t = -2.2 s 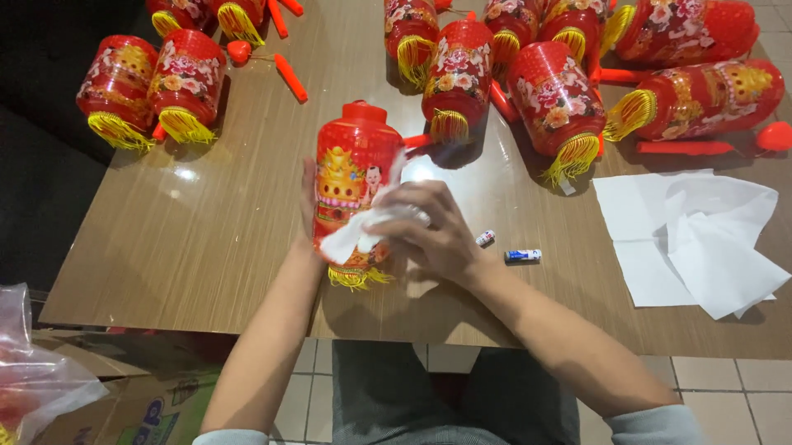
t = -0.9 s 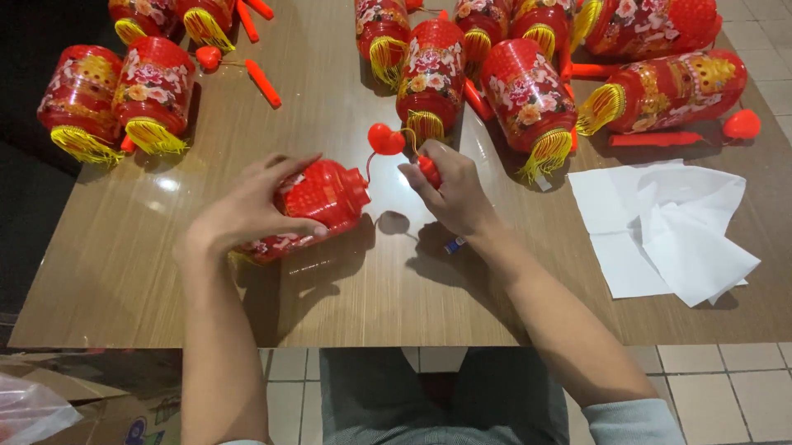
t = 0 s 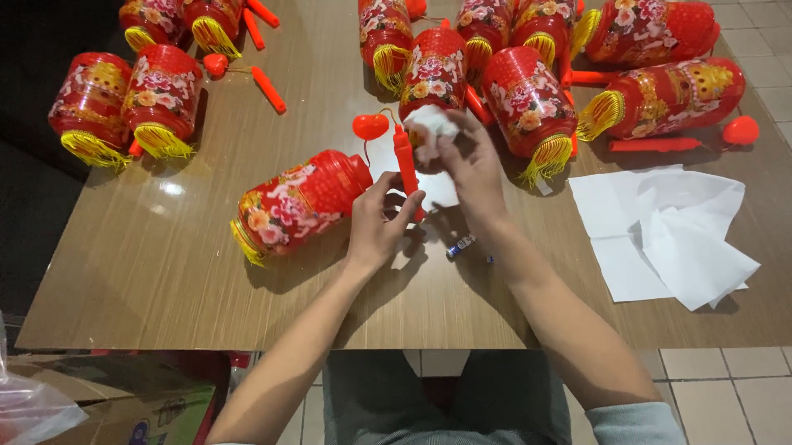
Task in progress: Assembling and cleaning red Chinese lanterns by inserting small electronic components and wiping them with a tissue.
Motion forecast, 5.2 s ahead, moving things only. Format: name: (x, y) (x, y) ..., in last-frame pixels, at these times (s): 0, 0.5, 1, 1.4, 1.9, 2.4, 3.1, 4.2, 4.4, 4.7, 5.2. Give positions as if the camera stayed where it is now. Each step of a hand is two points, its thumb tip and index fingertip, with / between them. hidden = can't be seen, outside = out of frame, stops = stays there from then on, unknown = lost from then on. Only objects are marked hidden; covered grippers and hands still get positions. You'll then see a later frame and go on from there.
red tubular lantern handle: (408, 173) (419, 183) (416, 179) (414, 178) (415, 179) (422, 197) (424, 189) (420, 186) (418, 186) (419, 187) (407, 179)
crumpled white tissue: (429, 130) (434, 149) (440, 142) (435, 142) (432, 144) (425, 155) (422, 155) (427, 153) (428, 159) (435, 146) (440, 134)
left hand: (422, 193)/(413, 185) (431, 206)/(419, 190) (429, 202)/(415, 183) (428, 199)/(414, 182) (429, 200)/(415, 183) (424, 213)/(420, 192) (438, 210)/(426, 189) (437, 207)/(418, 184) (430, 205)/(414, 179) (427, 204)/(416, 186) (422, 195)/(405, 178)
right hand: (439, 140)/(448, 109) (410, 160)/(421, 146) (445, 135)/(447, 131) (454, 134)/(443, 125) (461, 135)/(440, 126) (419, 176)/(430, 152) (430, 147)/(412, 146) (421, 150)/(418, 142) (415, 161)/(421, 158) (426, 159)/(433, 139) (444, 137)/(450, 134)

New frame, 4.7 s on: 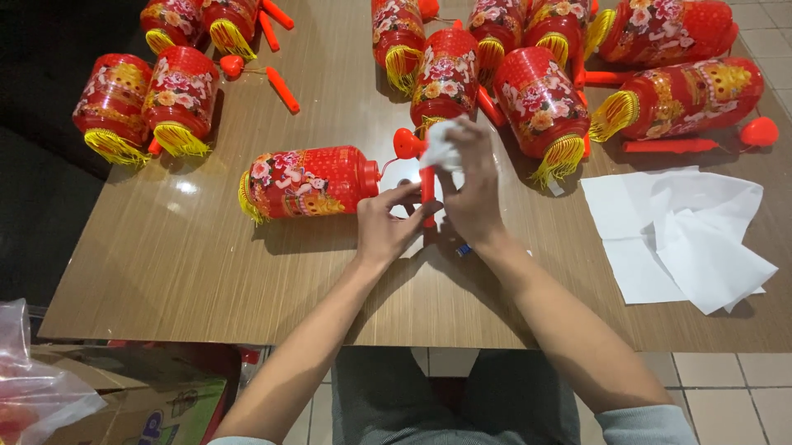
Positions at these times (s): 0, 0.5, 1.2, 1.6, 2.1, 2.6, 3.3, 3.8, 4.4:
red tubular lantern handle: (427, 184) (415, 176) (436, 177) (417, 173) (429, 192) (412, 182) (393, 166) (415, 176) (390, 175)
crumpled white tissue: (443, 145) (448, 133) (443, 157) (417, 193) (438, 157) (444, 177) (435, 154) (457, 171) (414, 171)
left hand: (435, 202)/(424, 184) (430, 194)/(413, 176) (433, 200)/(415, 189) (386, 176)/(383, 138) (397, 176)/(392, 160) (391, 179)/(378, 168) (374, 174)/(360, 169) (379, 177)/(367, 173) (360, 174)/(356, 169)
right hand: (435, 158)/(441, 138) (452, 135)/(458, 132) (439, 154)/(427, 153) (411, 184)/(405, 183) (441, 145)/(427, 143) (408, 192)/(430, 173) (418, 169)/(419, 144) (417, 189)/(448, 170) (414, 185)/(407, 186)

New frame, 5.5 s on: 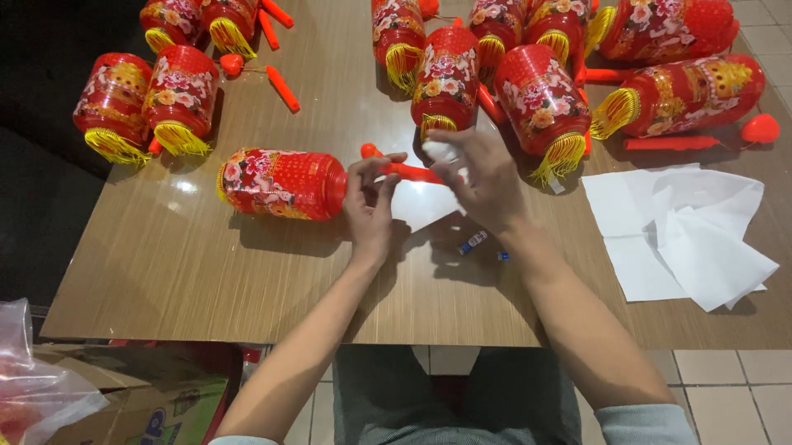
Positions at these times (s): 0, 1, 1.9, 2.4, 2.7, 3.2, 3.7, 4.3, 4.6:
red tubular lantern handle: (417, 174) (434, 185) (410, 167) (416, 152) (417, 151) (403, 172) (422, 171) (391, 173) (410, 173)
crumpled white tissue: (442, 152) (452, 156) (455, 171) (464, 155) (479, 148) (433, 182) (455, 161) (416, 189) (450, 177)
left hand: (395, 173)/(387, 162) (399, 174)/(397, 157) (379, 168)/(371, 151) (383, 170)/(372, 155) (383, 168)/(373, 154) (398, 175)/(390, 160) (392, 169)/(386, 154) (389, 174)/(381, 160) (381, 170)/(370, 161)
right hand: (432, 169)/(431, 139) (431, 158)/(432, 128) (444, 181)/(439, 158) (444, 156)/(448, 140) (463, 145)/(463, 129) (413, 180)/(407, 167) (450, 151)/(458, 190) (412, 189)/(393, 174) (435, 185)/(427, 169)

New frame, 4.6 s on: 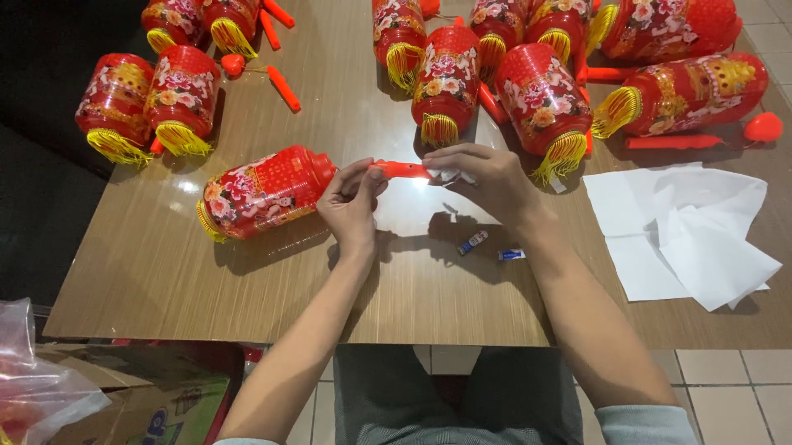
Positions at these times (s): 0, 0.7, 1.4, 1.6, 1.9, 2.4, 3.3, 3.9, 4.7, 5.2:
red tubular lantern handle: (408, 171) (423, 174) (428, 184) (435, 177) (430, 181) (435, 179) (446, 171) (417, 177) (426, 190) (428, 190)
crumpled white tissue: (448, 174) (470, 239) stops
blue and white battery: (511, 255) (511, 255) (511, 255) (511, 255) (511, 255) (511, 255) (511, 255) (509, 251) (457, 172) (458, 175)
left hand: (379, 168)/(369, 159) (381, 165)/(371, 154) (419, 189)/(417, 182) (415, 191)/(403, 187) (413, 189)/(405, 188) (412, 186)/(408, 183) (430, 201)/(415, 205) (424, 194)/(417, 171) (434, 200)/(432, 173) (433, 200)/(433, 175)
right hand: (434, 182)/(426, 167) (458, 157)/(435, 164) (443, 162)/(467, 201) (436, 184)/(440, 169) (444, 167)/(445, 176) (433, 181)/(435, 171) (429, 174)/(432, 132) (512, 257)/(510, 224) (475, 169)/(471, 155) (467, 178)/(464, 160)

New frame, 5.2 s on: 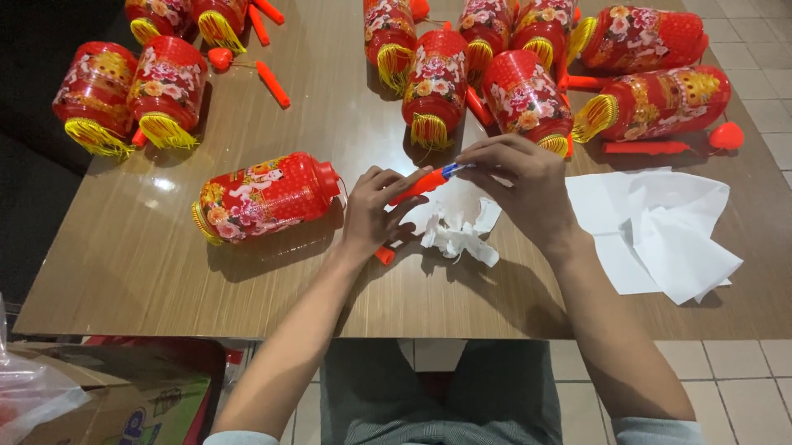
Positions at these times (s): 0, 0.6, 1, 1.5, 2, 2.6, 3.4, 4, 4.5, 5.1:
red tubular lantern handle: (420, 187) (410, 170) (411, 172) (415, 177) (414, 182) (477, 161) (437, 186) (431, 192) (426, 192) (425, 188)
crumpled white tissue: (459, 235) (446, 201) (439, 209) stops
blue and white battery: hidden (475, 261) (490, 278) (470, 221) (447, 158) (487, 120) hidden hidden hidden hidden
left hand: (424, 197)/(425, 172) (416, 185)/(409, 161) (416, 186)/(410, 165) (420, 189)/(415, 167) (422, 191)/(423, 167) (403, 213)/(398, 195) (412, 196)/(410, 172) (410, 197)/(416, 179) (410, 196)/(414, 180) (407, 191)/(409, 176)
right hand: (460, 175)/(458, 157) (457, 205)/(448, 176) (477, 295)/(477, 281) (459, 141)/(448, 130) (435, 170)/(436, 134) (489, 137)/(477, 112) (421, 195)/(421, 182) (423, 195)/(427, 180) (426, 188)/(434, 177) (427, 197)/(427, 168)

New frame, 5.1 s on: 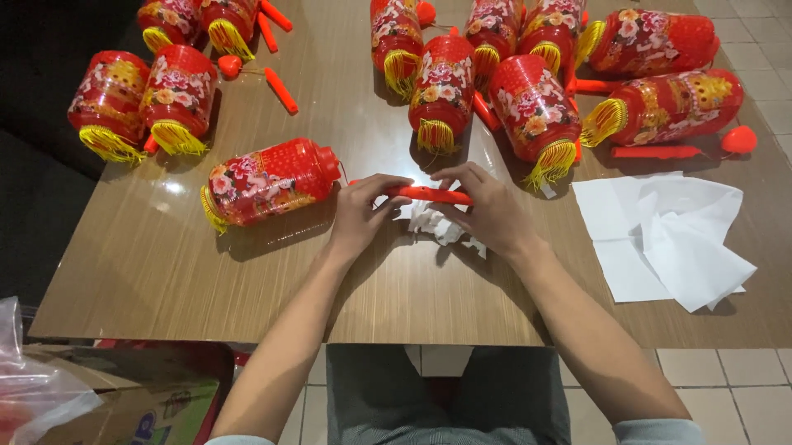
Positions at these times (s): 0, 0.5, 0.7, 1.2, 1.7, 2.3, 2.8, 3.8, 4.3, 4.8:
red lantern with yellow tassel: (271, 182) (271, 182) (271, 182) (271, 182) (271, 182) (313, 175) (358, 167) (287, 172) stops
red tubular lantern handle: (432, 195) (434, 199) (434, 201) (430, 204) (435, 218) (455, 163) (490, 144) (445, 192) (435, 191) (440, 188)
left hand: (414, 198)/(416, 183) (416, 204)/(417, 189) (415, 200)/(416, 186) (415, 204)/(421, 187) (421, 218)/(429, 209) (329, 215)/(300, 121) (331, 115)/(343, 111) (425, 199)/(424, 176) (420, 198)/(413, 196) (415, 194)/(408, 192)
right hand: (434, 205)/(433, 176) (435, 199)/(438, 193) (435, 212)/(434, 191) (434, 206)/(446, 215) (435, 223)/(434, 223) (458, 170)/(440, 163) (498, 152)/(472, 157) (446, 193)/(437, 195) (447, 191)/(440, 186) (444, 196)/(449, 185)

